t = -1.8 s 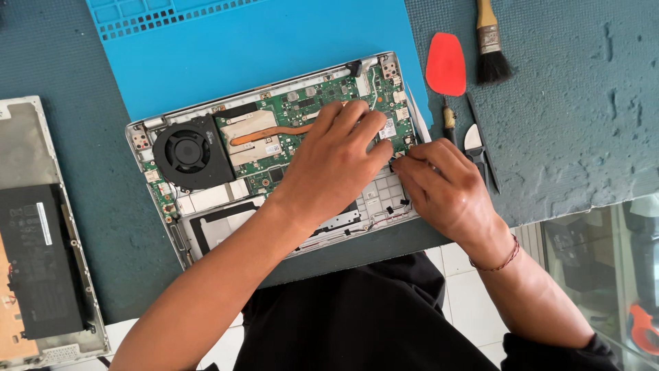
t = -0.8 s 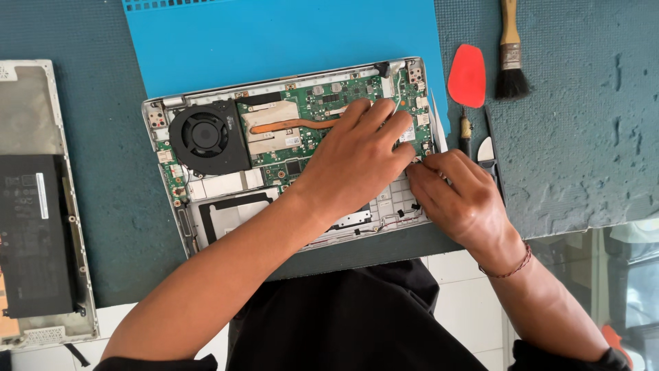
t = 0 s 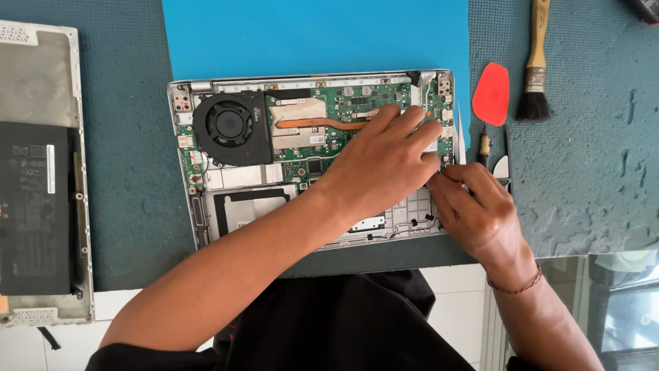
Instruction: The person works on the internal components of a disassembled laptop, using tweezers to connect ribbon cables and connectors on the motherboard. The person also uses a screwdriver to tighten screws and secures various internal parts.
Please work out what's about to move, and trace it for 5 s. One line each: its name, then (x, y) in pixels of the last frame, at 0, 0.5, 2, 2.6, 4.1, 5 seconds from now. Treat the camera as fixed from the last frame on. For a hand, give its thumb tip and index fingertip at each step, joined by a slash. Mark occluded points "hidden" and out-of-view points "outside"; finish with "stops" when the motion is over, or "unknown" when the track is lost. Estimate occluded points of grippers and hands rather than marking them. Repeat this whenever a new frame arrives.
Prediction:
left hand: (416, 144)/(406, 164) (416, 146)/(408, 162) (424, 205)/(424, 185) (435, 210)/(422, 183) (435, 211)/(424, 185) (431, 185)/(424, 173)

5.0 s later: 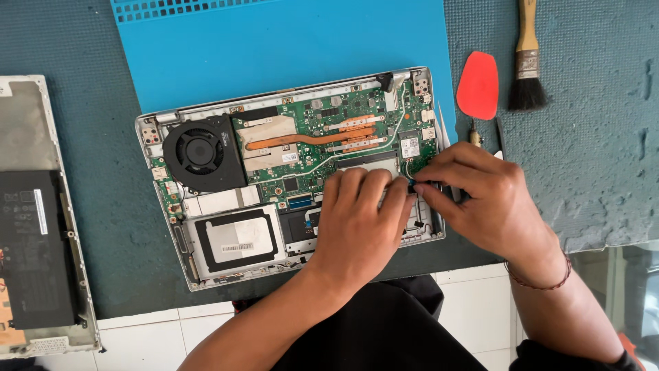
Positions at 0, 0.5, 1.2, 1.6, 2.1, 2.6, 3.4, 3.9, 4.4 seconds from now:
silver metal tweezers: (446, 139) (446, 139) (446, 139) (446, 139) (468, 143) (490, 200) (489, 204) stops
left hand: (411, 194)/(401, 183) (411, 185)/(399, 179) (411, 193)/(401, 184) (417, 200)/(408, 187) (416, 217)/(405, 185) (418, 219)/(410, 192) (419, 215)/(412, 187) stops
right hand: (419, 185)/(420, 178) (420, 181)/(421, 175) (428, 193)/(429, 194) (474, 184)/(478, 176) (468, 165)/(478, 168) (489, 216)/(503, 199) (472, 200)/(486, 195) (468, 203)/(482, 201) (468, 205)/(480, 196)

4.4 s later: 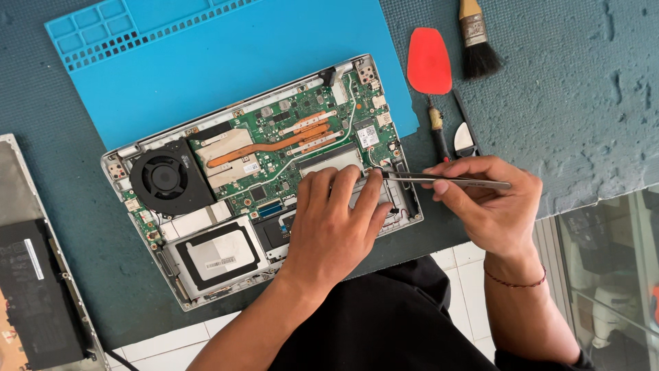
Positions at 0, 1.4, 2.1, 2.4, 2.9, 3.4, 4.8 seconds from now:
silver metal tweezers: (448, 180) (482, 183) (473, 187) (473, 185) (478, 180) (476, 181) (473, 177)
left hand: (388, 203)/(376, 175) (384, 193)/(377, 173) (378, 183)/(377, 177) (361, 179)/(375, 176) (355, 183)/(376, 173) (383, 179)/(374, 179) (378, 179)/(369, 161)
right hand: (434, 183)/(446, 172) (473, 183)/(494, 171) (453, 188)/(469, 183) (453, 184)/(467, 180) (456, 182)/(473, 177) (456, 181)/(473, 176) (459, 179)/(491, 157)

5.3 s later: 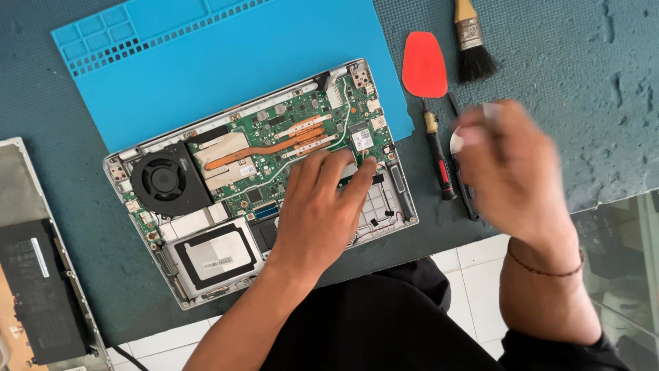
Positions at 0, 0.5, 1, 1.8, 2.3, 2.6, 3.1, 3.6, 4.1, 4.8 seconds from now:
silver metal tweezers: (490, 115) (402, 153) (406, 143) (422, 155) (415, 135) stops
left hand: (355, 179)/(371, 163) (357, 181)/(361, 169) (360, 180)/(359, 168) (357, 177)/(345, 160) (353, 152)/(339, 138) (350, 154)/(338, 141) (350, 153)/(337, 144) (350, 155)/(339, 143) (355, 152)/(340, 140) (353, 149)/(349, 145)
right hand: (466, 134)/(461, 132) (382, 164)/(393, 158) (377, 160)/(396, 150) (394, 148)/(397, 132) (364, 167)/(366, 171) (361, 164)/(365, 167) (363, 165)/(361, 164) (365, 165)/(364, 167) stops

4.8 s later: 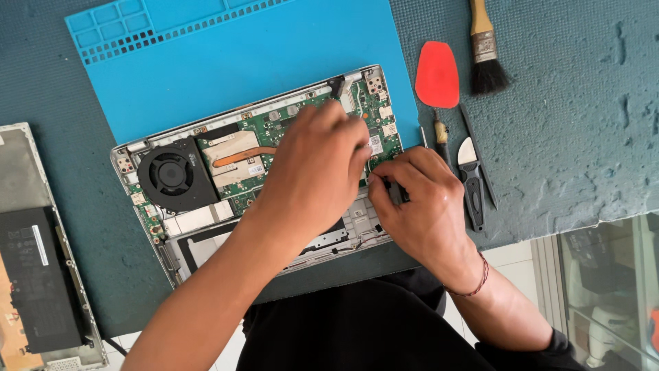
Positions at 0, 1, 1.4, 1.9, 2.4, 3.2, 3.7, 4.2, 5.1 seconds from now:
left hand: (364, 154)/(360, 149) (363, 178)/(364, 167) (360, 177)/(366, 167) (362, 175)/(363, 168) (363, 176)/(362, 166) (367, 173)/(363, 163) (366, 176)/(355, 167) (369, 182)/(357, 171) (364, 147)/(359, 139)

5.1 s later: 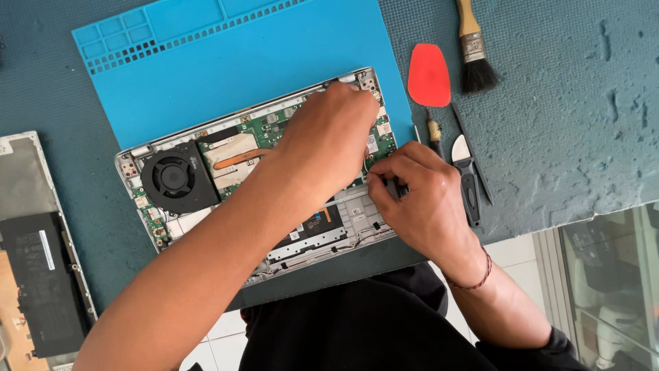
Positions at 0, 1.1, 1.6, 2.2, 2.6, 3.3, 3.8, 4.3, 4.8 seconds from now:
left hand: (360, 145)/(354, 138) (356, 120)/(360, 127) (356, 130)/(363, 130) (354, 134)/(364, 127) (352, 132)/(361, 124) (350, 135)/(360, 128) (351, 138)/(361, 129) (354, 139)/(366, 126) (363, 137)/(366, 132)

